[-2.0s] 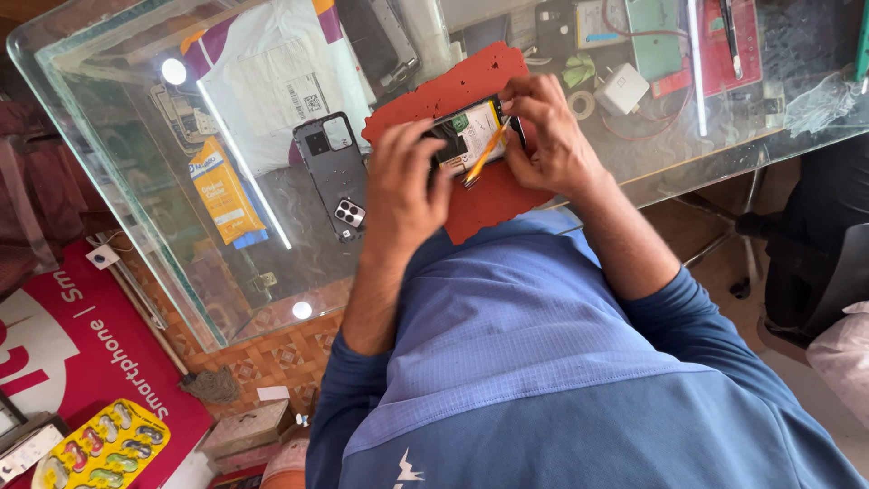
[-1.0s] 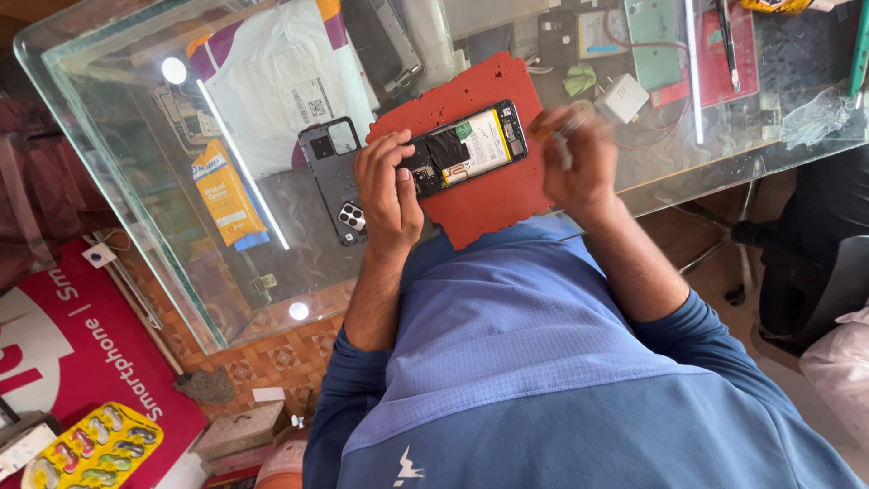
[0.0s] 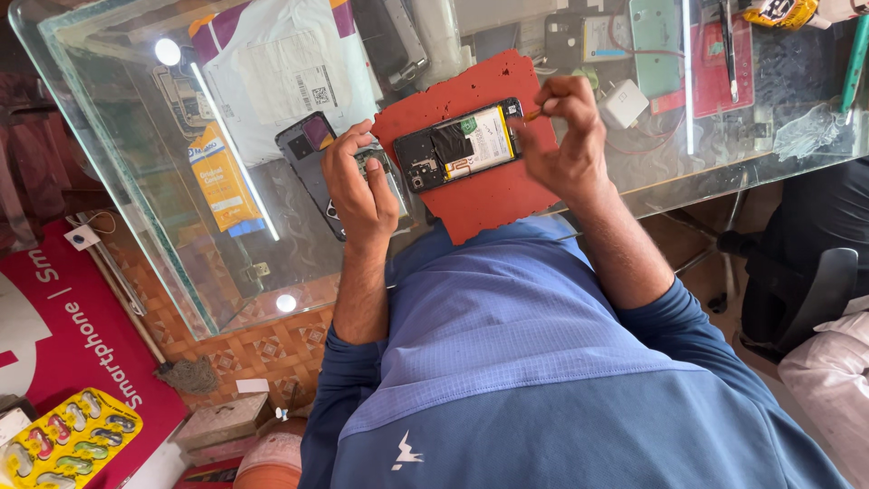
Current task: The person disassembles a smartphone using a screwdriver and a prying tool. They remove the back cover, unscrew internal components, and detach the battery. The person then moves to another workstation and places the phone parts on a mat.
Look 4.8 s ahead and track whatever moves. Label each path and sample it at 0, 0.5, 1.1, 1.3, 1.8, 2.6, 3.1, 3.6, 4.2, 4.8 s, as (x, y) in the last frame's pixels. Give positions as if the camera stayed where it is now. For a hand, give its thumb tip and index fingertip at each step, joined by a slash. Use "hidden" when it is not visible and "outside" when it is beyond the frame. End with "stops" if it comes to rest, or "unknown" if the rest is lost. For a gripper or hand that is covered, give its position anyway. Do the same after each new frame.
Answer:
orange precision screwdriver: (540, 109) (536, 106) (545, 111) (552, 101) (601, 98) (615, 100) (557, 94) (529, 100) stops
left hand: (374, 158)/(369, 140) (416, 149)/(419, 131) (514, 150)/(507, 123) (512, 146)/(506, 123) (512, 122)/(515, 121) (507, 111)/(507, 110) (432, 95)/(425, 89) (320, 164)/(307, 154) (393, 175)/(373, 146) (461, 181)/(415, 145)
right hand: (524, 117)/(551, 99) (535, 126)/(555, 94) (537, 124)/(571, 91) (534, 115)/(573, 81) (584, 108)/(638, 76) (596, 112)/(654, 79) (537, 111)/(586, 79) (522, 110)/(548, 84) (511, 104)/(533, 74) (514, 113)/(529, 81)

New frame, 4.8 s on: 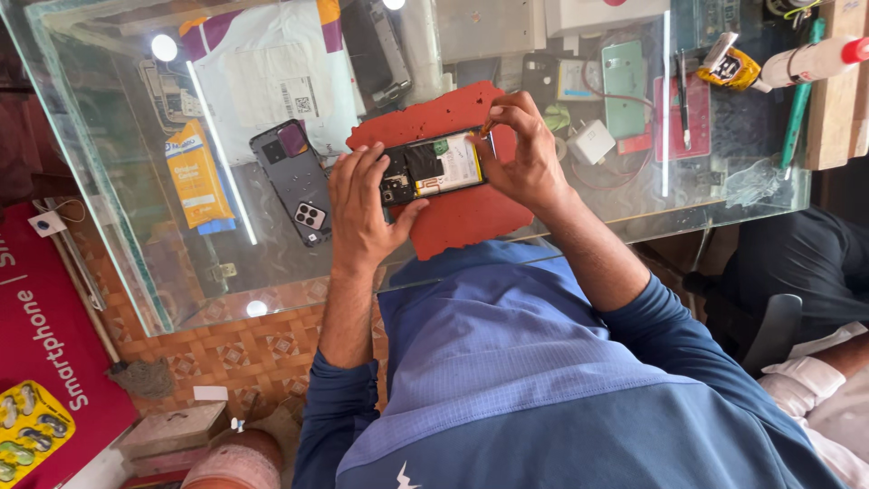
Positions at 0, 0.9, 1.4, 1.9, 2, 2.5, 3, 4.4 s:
opened smartphone with exposed battery: (428, 167) (434, 164) (437, 164) (439, 163) (439, 162) (451, 167) (450, 170) (430, 146)
orange precision screwdriver: (489, 126) (492, 122) (496, 128) (551, 104) (574, 81) (657, 75) (681, 92) (681, 92)
left hand: (426, 198)/(383, 158) (427, 202)/(400, 167) (423, 198)/(397, 165) (428, 198)/(401, 162) (435, 199)/(409, 155) (454, 200)/(427, 152) (421, 165)/(443, 130) (462, 146)/(413, 95)
right hand: (479, 138)/(491, 110) (478, 140)/(500, 107) (491, 137)/(505, 111) (536, 113)/(576, 83) (564, 107)/(605, 67) (632, 117)/(639, 100) (477, 191)/(456, 152) (478, 207)/(465, 199)

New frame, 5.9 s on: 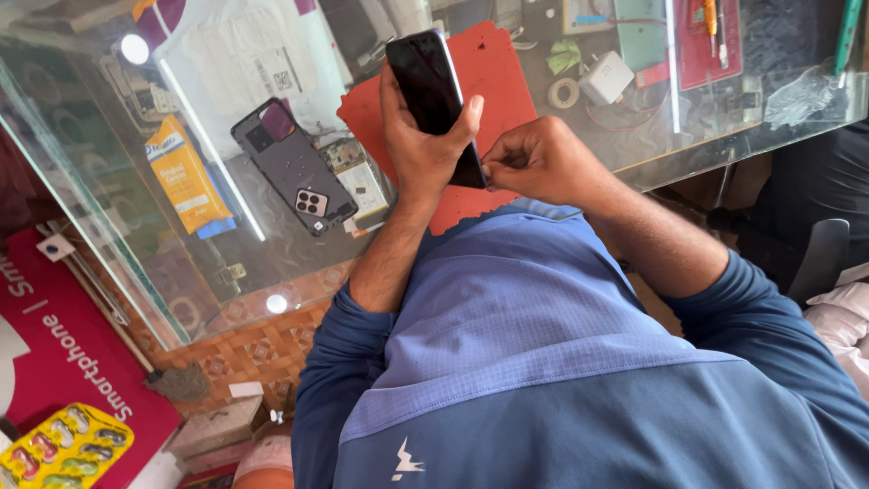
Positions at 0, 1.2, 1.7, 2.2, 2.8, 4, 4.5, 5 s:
opened smartphone with exposed battery: (434, 106) (446, 127) (443, 121) (444, 118) (436, 118) (439, 114) (589, 112) (812, 96)
white cord with ejector pin: hidden hidden hidden hidden hidden (862, 49) outside outside
left hand: (476, 102)/(409, 44) (462, 111)/(424, 51) (456, 99)/(429, 78) (463, 94)/(419, 54) (452, 98)/(406, 57) (458, 96)/(415, 63) (607, 99)/(586, 48) (857, 86)/(836, 52)
right hand: (489, 173)/(486, 174) (776, 133)/(778, 130) (839, 2)/outside (858, 11)/outside (857, 7)/(848, 5) (861, 35)/(859, 20) outside outside

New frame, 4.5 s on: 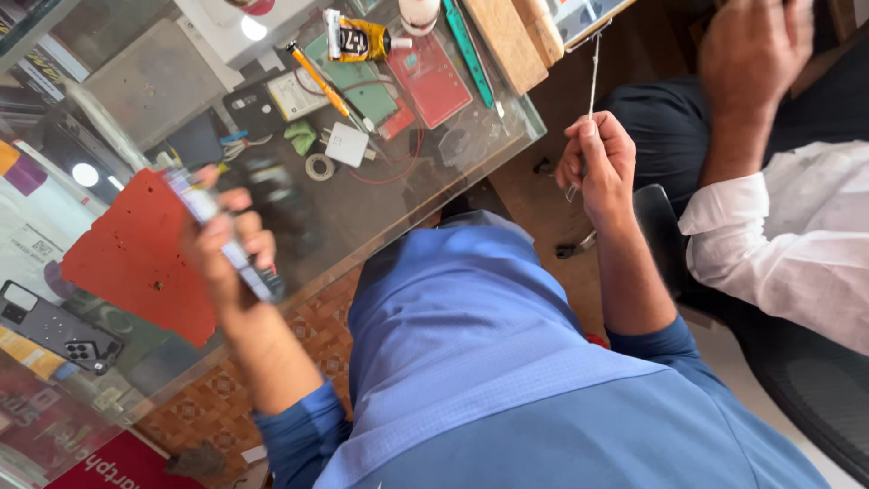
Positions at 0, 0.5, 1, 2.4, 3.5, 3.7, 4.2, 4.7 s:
opened smartphone with exposed battery: (220, 234) (414, 162) (460, 112) (464, 98) (99, 311) (59, 325) outside outside
white cord with ejector pin: (592, 102) (571, 122) (582, 136) (571, 154) hidden hidden hidden hidden
small black SIM tray: hidden hidden hidden hidden hidden hidden (96, 320) (52, 343)
left hand: (219, 224)/(204, 176) (435, 148)/(426, 114) (497, 104)/(462, 47) (512, 97)/(432, 32) (137, 288)/(21, 292) (94, 298)/outside (13, 287)/outside outside
right hand: (588, 123)/(572, 135) (533, 159)/(521, 142) (530, 158)/(529, 136) (514, 158)/(520, 157) (214, 319)/(222, 310) (175, 322)/(182, 313) (121, 304)/(127, 299) (63, 326)/(77, 318)

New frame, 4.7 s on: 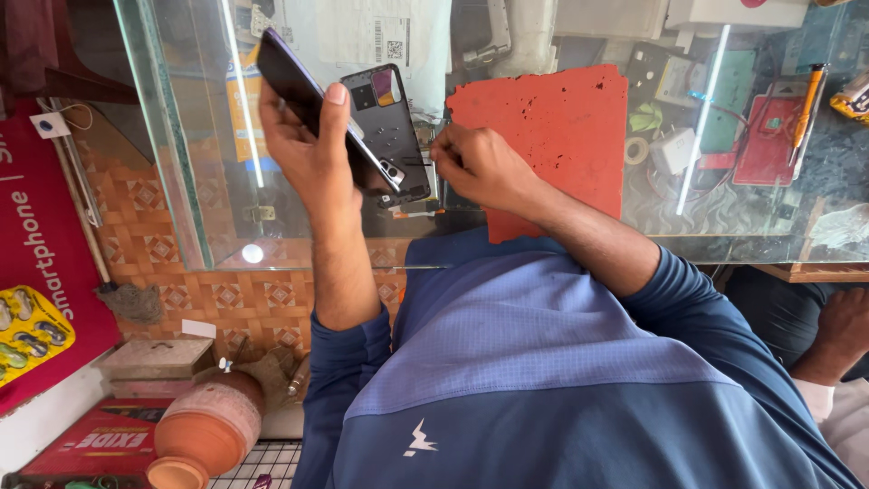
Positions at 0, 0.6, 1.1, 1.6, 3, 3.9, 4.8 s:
opened smartphone with exposed battery: (326, 114) (493, 132) (506, 132) (522, 138) (563, 165) (579, 199) (553, 141)
left hand: (344, 92)/(286, 62) (537, 128)/(464, 65) (557, 134)/(485, 66) (563, 138)/(502, 72) (590, 179)/(547, 92) (581, 226)/(591, 143) (542, 173)/(501, 128)
right hand: (442, 153)/(443, 151) (542, 207)/(528, 198) (548, 209)/(530, 189) (552, 198)/(543, 192) (600, 175)/(629, 121) (619, 190)/(604, 159) (614, 195)/(616, 177)

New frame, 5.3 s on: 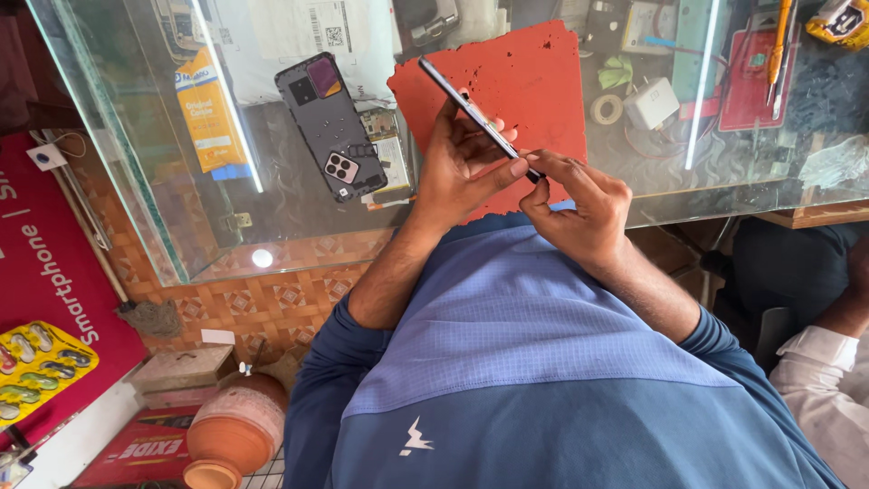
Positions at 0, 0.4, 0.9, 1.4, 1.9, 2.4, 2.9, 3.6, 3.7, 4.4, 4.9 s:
opened smartphone with exposed battery: (479, 118) (488, 113) (481, 114) (489, 113) (495, 120) (504, 126) (511, 136) (519, 143) (519, 140) (502, 127) (489, 154)
left hand: (517, 168)/(462, 92) (524, 177)/(469, 87) (517, 167)/(469, 87) (532, 175)/(473, 90) (539, 178)/(474, 94) (534, 193)/(482, 98) (536, 194)/(486, 102) (540, 190)/(482, 105) (532, 182)/(480, 100) (514, 196)/(473, 85) (503, 220)/(503, 140)
right hand: (540, 176)/(535, 154) (531, 180)/(522, 134) (532, 182)/(519, 136) (534, 166)/(528, 131) (536, 155)/(538, 105) (535, 161)/(523, 85) (553, 146)/(531, 106) (563, 147)/(553, 136) (568, 148)/(557, 131) (530, 138)/(517, 97) (510, 143)/(493, 124)

